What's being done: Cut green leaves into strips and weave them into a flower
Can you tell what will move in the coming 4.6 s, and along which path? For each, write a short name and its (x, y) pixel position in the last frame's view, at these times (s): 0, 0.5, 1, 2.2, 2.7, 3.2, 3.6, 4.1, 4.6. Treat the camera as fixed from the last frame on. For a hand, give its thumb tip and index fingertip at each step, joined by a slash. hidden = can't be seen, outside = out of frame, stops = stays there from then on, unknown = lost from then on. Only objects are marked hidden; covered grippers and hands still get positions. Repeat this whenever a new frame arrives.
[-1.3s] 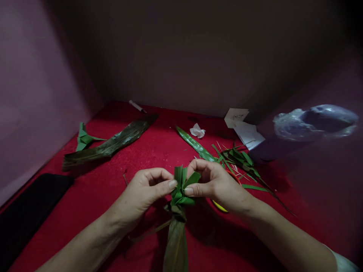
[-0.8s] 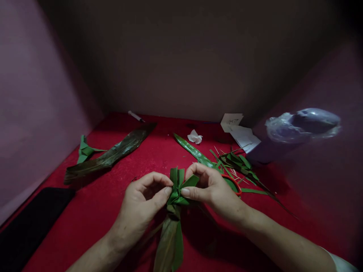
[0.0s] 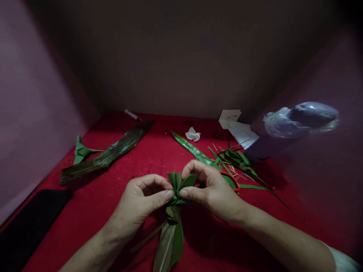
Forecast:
woven green leaf flower: (175, 203) (173, 202) (171, 201) (175, 198) (174, 199) (173, 201) (172, 199) (169, 196) (170, 201)
left hand: (175, 192)/(170, 192) (171, 189)/(166, 192) (169, 186)/(164, 188) (167, 186)/(167, 179) (169, 189)/(165, 182) (170, 187)/(166, 186) (167, 183)/(162, 186) (163, 179)/(158, 182) (168, 184)/(163, 186)
right hand: (180, 193)/(185, 180) (177, 195)/(182, 179) (179, 192)/(182, 180) (180, 189)/(183, 174) (180, 191)/(183, 177) (180, 192)/(183, 178) (180, 191)/(183, 177) (176, 192)/(177, 186) (174, 195)/(181, 188)

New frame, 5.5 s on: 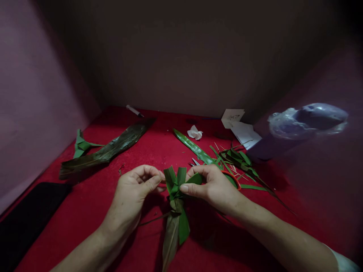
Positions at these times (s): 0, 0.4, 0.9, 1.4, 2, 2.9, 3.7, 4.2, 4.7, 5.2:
woven green leaf flower: (176, 197) (180, 194) (181, 190) (180, 195) (180, 194) (178, 188) (177, 192) (176, 193) (162, 178) (163, 175)
left hand: (166, 174)/(161, 178) (162, 169)/(156, 172) (155, 163)/(154, 161) (162, 175)/(163, 182) (157, 172)/(158, 178) (150, 167)/(152, 171) (175, 183)/(178, 178) (180, 186)/(181, 180) (159, 172)/(164, 165) (161, 171)/(165, 165)
right hand: (180, 189)/(187, 187) (182, 185)/(189, 183) (184, 184)/(190, 180) (182, 186)/(188, 185) (183, 186)/(187, 183) (185, 183)/(188, 179) (184, 178)/(186, 180) (184, 181)/(182, 184) (208, 164)/(206, 168) (185, 174)/(191, 178)

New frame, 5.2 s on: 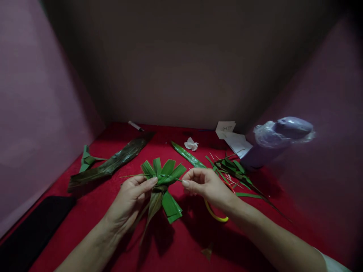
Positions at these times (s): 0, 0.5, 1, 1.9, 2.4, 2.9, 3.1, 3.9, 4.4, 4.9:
woven green leaf flower: (162, 184) (166, 191) (157, 183) (163, 192) (173, 206) (175, 209) (174, 208) (179, 211) stops
left hand: (160, 181)/(163, 175) (162, 185)/(166, 177) (154, 173)/(158, 172) (153, 177)/(154, 179) (168, 188)/(169, 189) (170, 190)/(171, 195) (168, 188)/(172, 191) (171, 188)/(174, 187) (171, 189)/(173, 187) (169, 188)/(171, 191)
right hand: (181, 183)/(187, 186) (177, 190)/(180, 186) (193, 168)/(182, 176) (187, 176)/(181, 172) (175, 199)/(181, 193) (176, 202)/(175, 198) (174, 201)/(176, 200) stops

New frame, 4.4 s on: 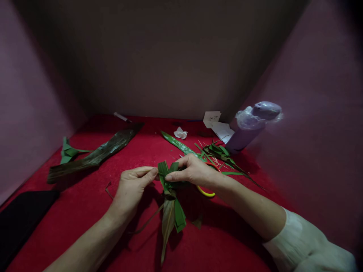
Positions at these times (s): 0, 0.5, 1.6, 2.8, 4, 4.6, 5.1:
woven green leaf flower: (169, 190) (169, 189) (164, 186) (165, 187) (168, 182) stops
left hand: (161, 169)/(163, 169) (159, 168)/(161, 171) (154, 164)/(155, 167) (152, 163)/(154, 168) (138, 158)/(140, 164) (131, 159)/(135, 161) (131, 157)/(133, 161)
right hand: (167, 179)/(168, 180) (166, 179)/(168, 179) (167, 181)/(167, 175) (166, 178)/(171, 174) (169, 173)/(174, 171) stops

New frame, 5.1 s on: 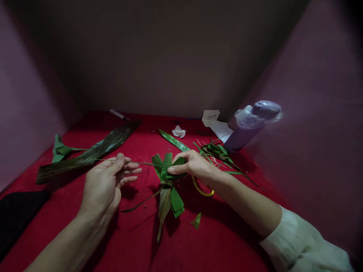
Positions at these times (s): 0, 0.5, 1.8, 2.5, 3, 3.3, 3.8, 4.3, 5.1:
woven green leaf flower: (166, 181) (166, 181) (160, 175) (153, 171) (152, 168) (151, 166) (161, 169) (159, 179) (158, 181)
left hand: (127, 156)/(129, 160) (127, 152)/(132, 155) (148, 162)/(148, 164) (140, 159)/(140, 162) (137, 156)/(137, 160) (135, 155)/(133, 157) (154, 168)/(154, 163) (157, 179)/(153, 168) (156, 184)/(157, 168)
right hand: (168, 171)/(173, 169) (167, 171)/(173, 169) (173, 162)/(173, 165) (182, 154)/(181, 158) (194, 137)/(175, 146) (168, 169)/(166, 157) (170, 163)/(173, 165) (162, 176)/(165, 170) (164, 174)/(158, 174)

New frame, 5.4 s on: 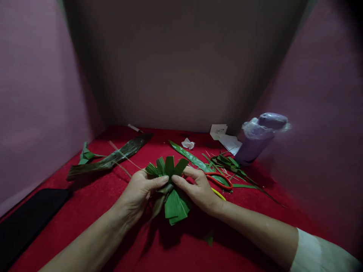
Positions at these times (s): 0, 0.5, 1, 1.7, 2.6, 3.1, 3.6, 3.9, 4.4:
woven green leaf flower: (170, 184) (169, 184) (171, 182) (172, 180) (178, 178) (177, 180) (176, 181) (174, 182) (169, 178)
left hand: (170, 177)/(172, 169) (170, 174)/(168, 167) (155, 161)/(165, 162) (161, 165)/(163, 170) (157, 164)/(154, 164) (148, 160)/(132, 139) (164, 172)/(161, 175) (166, 169)/(161, 179) (159, 164)/(155, 169)
right hand: (174, 178)/(174, 183) (172, 181)/(167, 177) (174, 176)/(171, 178) (176, 173)/(172, 171) (178, 171)/(179, 175) (178, 171)/(178, 173) (177, 173)/(175, 173) (177, 176)/(174, 174) (179, 177)/(175, 165)

